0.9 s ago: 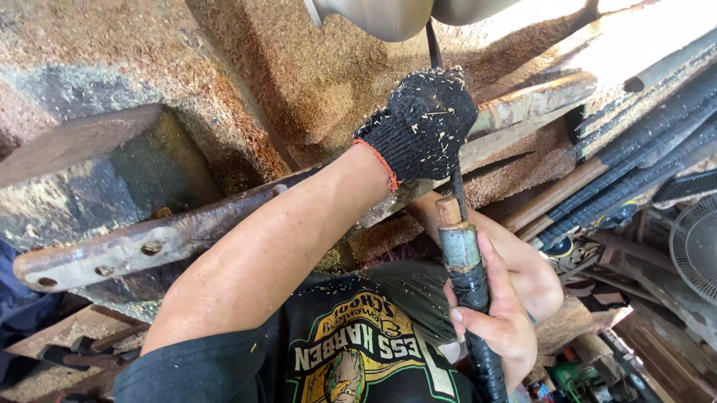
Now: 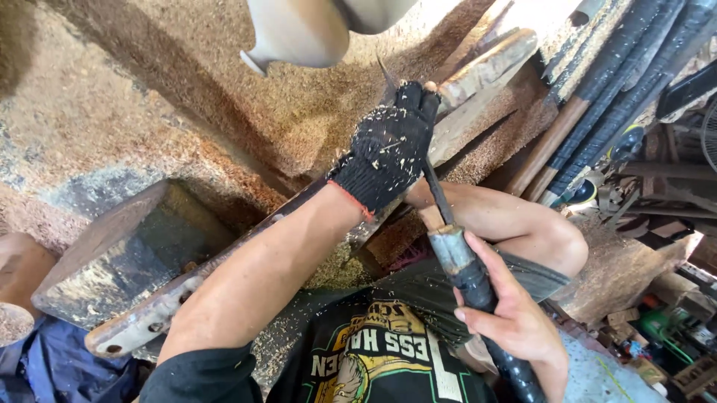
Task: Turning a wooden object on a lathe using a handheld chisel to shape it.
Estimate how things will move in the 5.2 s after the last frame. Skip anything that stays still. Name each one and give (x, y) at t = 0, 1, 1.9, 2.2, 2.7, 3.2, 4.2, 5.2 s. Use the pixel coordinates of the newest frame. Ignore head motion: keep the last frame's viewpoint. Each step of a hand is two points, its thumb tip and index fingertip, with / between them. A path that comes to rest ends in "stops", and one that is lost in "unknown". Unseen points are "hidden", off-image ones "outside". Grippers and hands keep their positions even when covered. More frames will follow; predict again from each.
long chisel with black-wrapped handle: (448, 244) (469, 224) (474, 219) (482, 215) (473, 221) (459, 232) (485, 210) (464, 231)
left hand: (417, 129)/(427, 91) (401, 149)/(404, 101) (431, 144)/(424, 119) (433, 137)/(422, 118) (434, 141)/(427, 122) (433, 147)/(427, 130) (434, 137)/(428, 116) (427, 145)/(423, 130)
right hand: (460, 317)/(467, 234) (494, 290)/(484, 216) (497, 288)/(491, 209) (511, 280)/(495, 202) (498, 291)/(488, 215) (469, 303)/(470, 230) (515, 271)/(501, 198) (480, 301)/(477, 225)

